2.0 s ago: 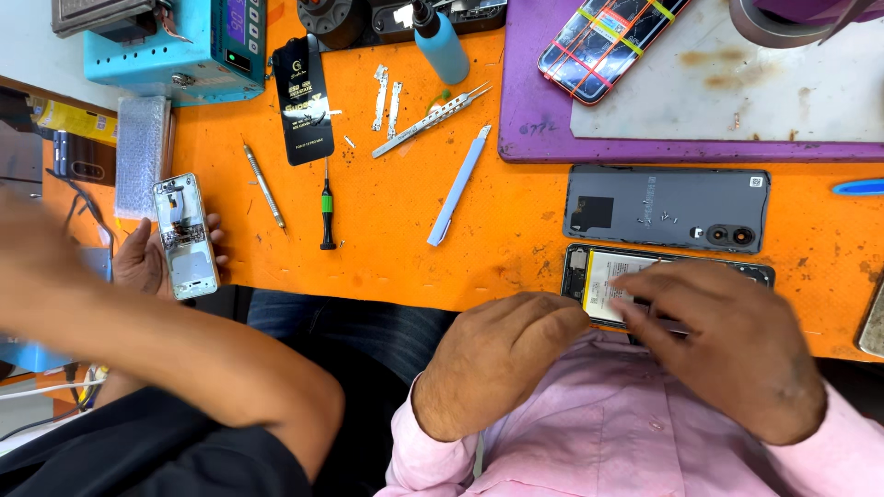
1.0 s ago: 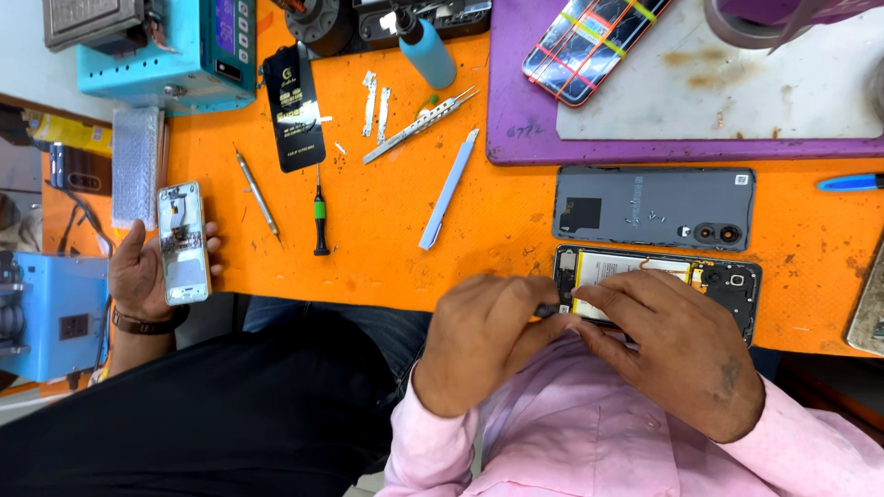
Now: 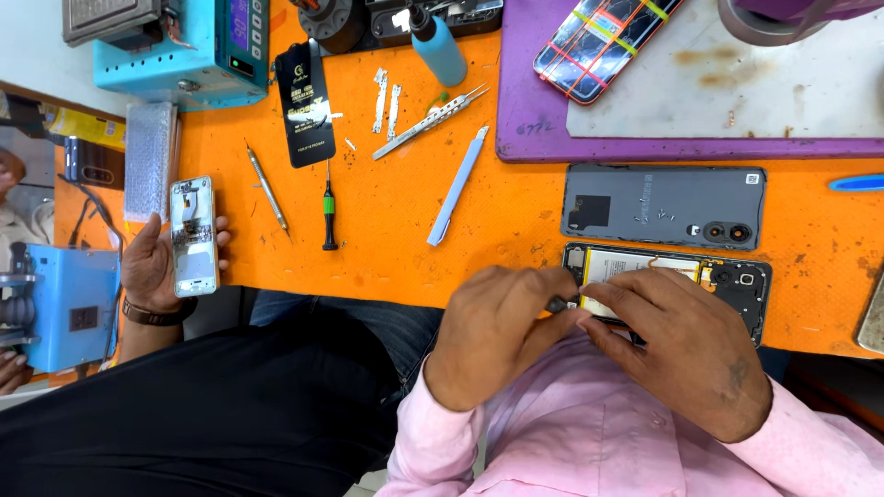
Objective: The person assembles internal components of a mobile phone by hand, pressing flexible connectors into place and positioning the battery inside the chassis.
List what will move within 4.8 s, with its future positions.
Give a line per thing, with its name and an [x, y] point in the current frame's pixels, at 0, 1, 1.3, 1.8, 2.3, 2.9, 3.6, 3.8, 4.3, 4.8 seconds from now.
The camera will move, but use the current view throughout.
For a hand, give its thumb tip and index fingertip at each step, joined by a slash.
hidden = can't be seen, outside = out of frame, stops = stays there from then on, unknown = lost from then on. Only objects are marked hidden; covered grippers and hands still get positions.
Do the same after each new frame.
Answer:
black-handled precision screwdriver: [558, 304] [559, 305] [556, 302] [547, 301] [529, 295] [506, 289] [504, 288] [502, 289] [494, 284] [484, 277]
left hand: [581, 315]/[566, 279] [582, 323]/[568, 278] [583, 318]/[563, 273] [578, 319]/[553, 272] [559, 311]/[532, 269] [536, 303]/[507, 254] [536, 301]/[502, 253] [534, 300]/[501, 256] [528, 295]/[492, 249] [522, 285]/[477, 235]
right hand: [588, 332]/[590, 291] [589, 334]/[590, 289] [585, 331]/[589, 295] [578, 328]/[581, 300] [616, 350]/[586, 306] [612, 337]/[585, 309] [601, 331]/[588, 298] [602, 320]/[589, 300] [589, 345]/[586, 315] [683, 226]/[685, 211]

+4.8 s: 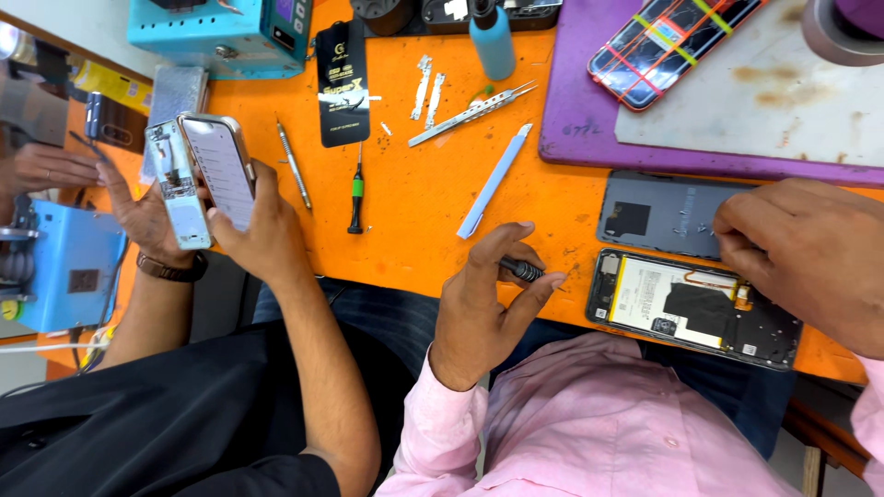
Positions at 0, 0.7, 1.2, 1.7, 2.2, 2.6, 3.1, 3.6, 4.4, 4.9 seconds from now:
opened black phone with exposed battery: [693, 309] [695, 301] [668, 302] [663, 301] [674, 335] [810, 348] [775, 333] [764, 329] [731, 310] [721, 311]
black-handled precision screwdriver: [521, 269] [537, 264] [533, 261] [537, 262] [533, 272] [585, 285] [604, 289] [600, 273] [585, 259] [573, 261]
left hand: [557, 281]/[519, 226] [579, 300]/[580, 266] [579, 327]/[570, 275] [585, 331]/[571, 278] [582, 332]/[572, 275] [655, 375]/[637, 308] [682, 413]/[664, 286] [675, 400]/[660, 274] [623, 350]/[630, 253] [614, 343]/[620, 250]
right hand: [722, 240]/[727, 224] [716, 343]/[743, 306] [678, 320]/[699, 296] [669, 304]/[685, 282] [708, 318]/[699, 299] [847, 355]/[832, 333] [749, 371]/[741, 334] [734, 368]/[709, 337] [760, 366]/[826, 320] [756, 371]/[835, 287]

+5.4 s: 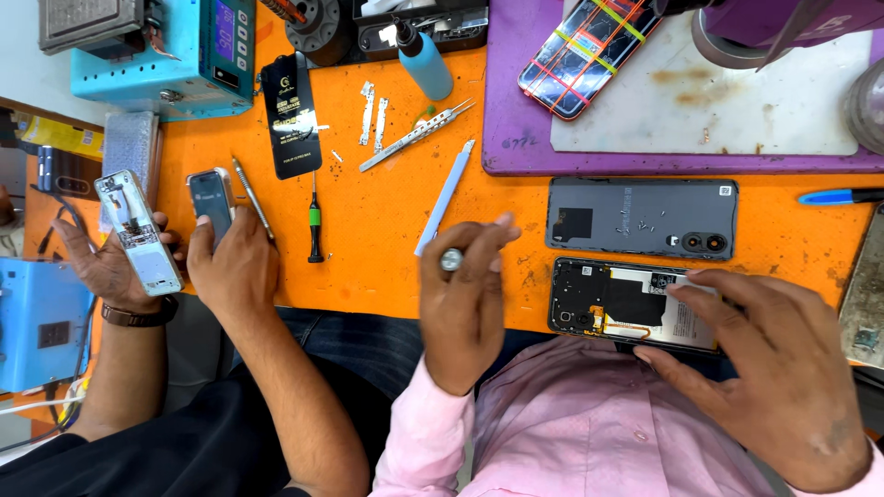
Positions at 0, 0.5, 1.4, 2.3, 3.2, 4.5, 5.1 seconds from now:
black-handled precision screwdriver: [452, 261] [505, 263] [577, 253] hidden hidden hidden hidden
left hand: [488, 264]/[501, 224] [529, 273]/[497, 226] [597, 262]/[571, 219] [615, 272]/[627, 235] [625, 270]/[639, 223] [616, 279]/[647, 241] [611, 287]/[637, 255]
right hand: [650, 352]/[682, 284] [618, 336]/[624, 287] [617, 333]/[623, 282] [622, 329]/[623, 283] [629, 320]/[635, 282] [631, 295]/[643, 256] [630, 296]/[641, 257]

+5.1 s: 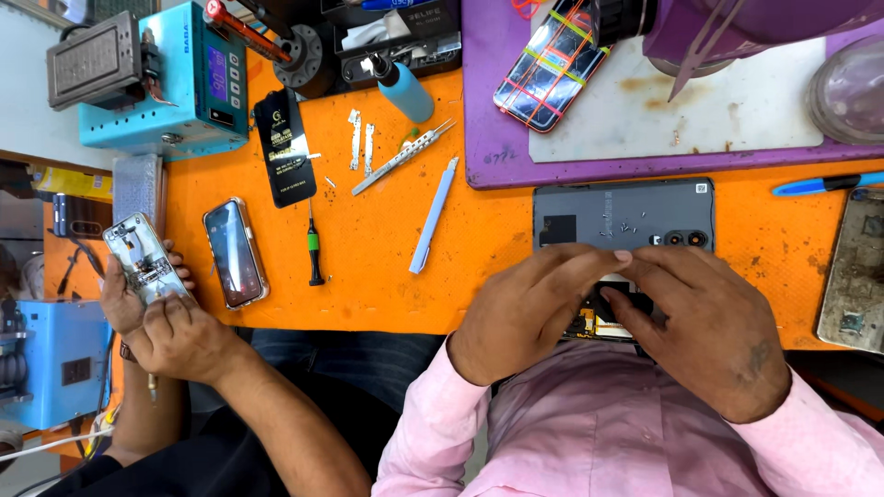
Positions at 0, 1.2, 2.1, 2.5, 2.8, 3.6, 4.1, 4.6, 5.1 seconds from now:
black-handled precision screwdriver: hidden hidden hidden hidden [555, 246] [551, 254] [548, 260] [501, 258] [510, 257]
left hand: [588, 292]/[607, 260] [562, 277]/[553, 250] [570, 274]/[568, 238] [563, 270]/[572, 236] [566, 256]/[565, 212] [563, 286]/[571, 235] [572, 277]/[545, 218] [529, 270]/[485, 221] [537, 269]/[497, 220]
right hand: [614, 299]/[621, 259] [639, 256]/[641, 233] [614, 303]/[612, 279] [609, 300]/[612, 278] [608, 296]/[613, 275] [597, 293]/[602, 270] [580, 290]/[592, 265] [582, 299]/[563, 271] [568, 276]/[573, 259]

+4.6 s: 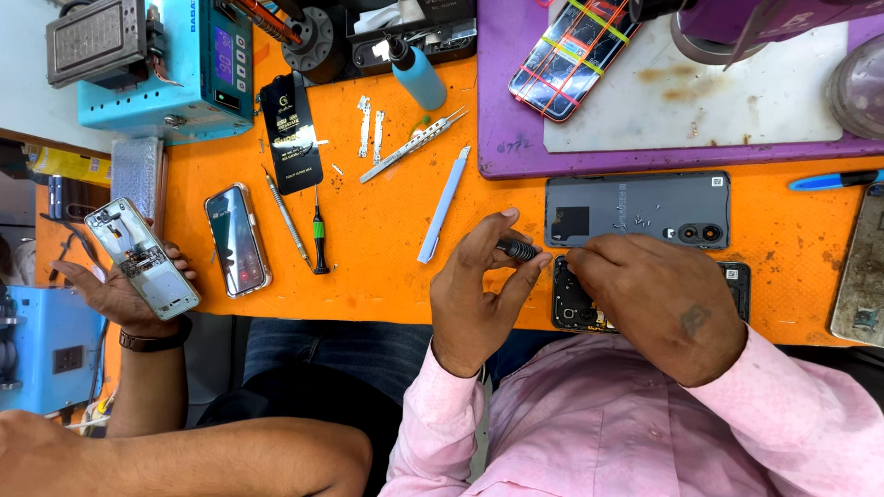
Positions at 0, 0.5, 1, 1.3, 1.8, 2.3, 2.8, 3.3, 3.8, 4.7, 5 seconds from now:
black-handled precision screwdriver: [518, 248] [526, 248] [547, 258] hidden hidden hidden hidden hidden [555, 254] [541, 249] [537, 258]
left hand: [544, 261]/[503, 211] [552, 261]/[515, 210] [561, 266]/[546, 227] [562, 275]/[588, 238] [574, 293]/[592, 266] [582, 250]/[584, 208] [563, 272]/[594, 232] [580, 275]/[590, 236] [568, 269]/[566, 229] [563, 259]/[534, 208] [564, 267]/[526, 218]
right hand: [596, 292]/[577, 264] [583, 269]/[588, 252] [634, 245]/[639, 231] [603, 299]/[606, 278] [602, 302]/[604, 275] [601, 298]/[606, 277] [602, 298]/[604, 275] [604, 297]/[608, 276] [604, 301]/[606, 280] [572, 282]/[576, 259] [584, 278]/[589, 265]

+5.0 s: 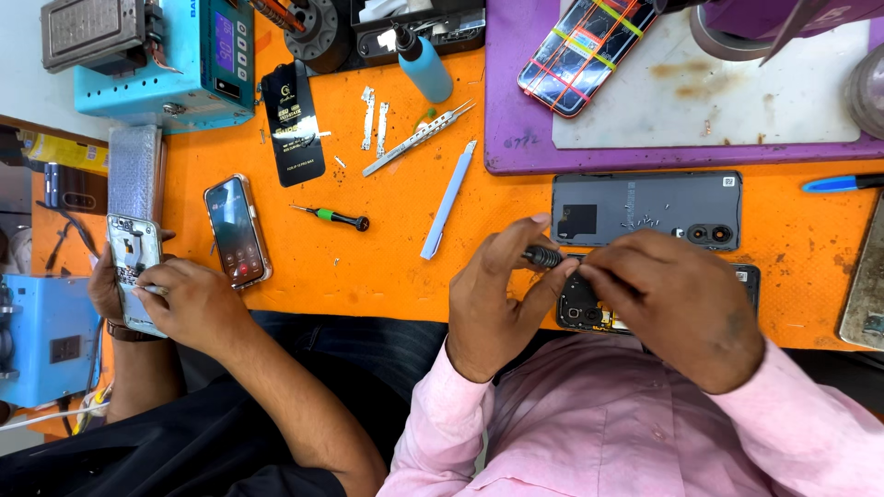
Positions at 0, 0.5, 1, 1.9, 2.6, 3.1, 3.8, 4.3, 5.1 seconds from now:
black-handled precision screwdriver: [544, 257] [532, 282] [539, 283] [553, 285] hidden hidden [539, 284] [552, 285] hidden
left hand: [571, 266]/[534, 216] [559, 292]/[526, 237] [559, 307]/[543, 274] [571, 290]/[557, 253] [561, 321]/[579, 291] [559, 316]/[567, 278] [574, 293]/[533, 249] [589, 297]/[549, 248] [595, 326]/[628, 297]
right hand: [590, 278]/[595, 264] [663, 238]/[664, 217] [616, 305]/[609, 272] [713, 274]/[717, 254] [633, 315]/[637, 268] [586, 316]/[583, 266] [582, 317]/[587, 279] [653, 259]/[654, 243] [643, 287]/[650, 267]

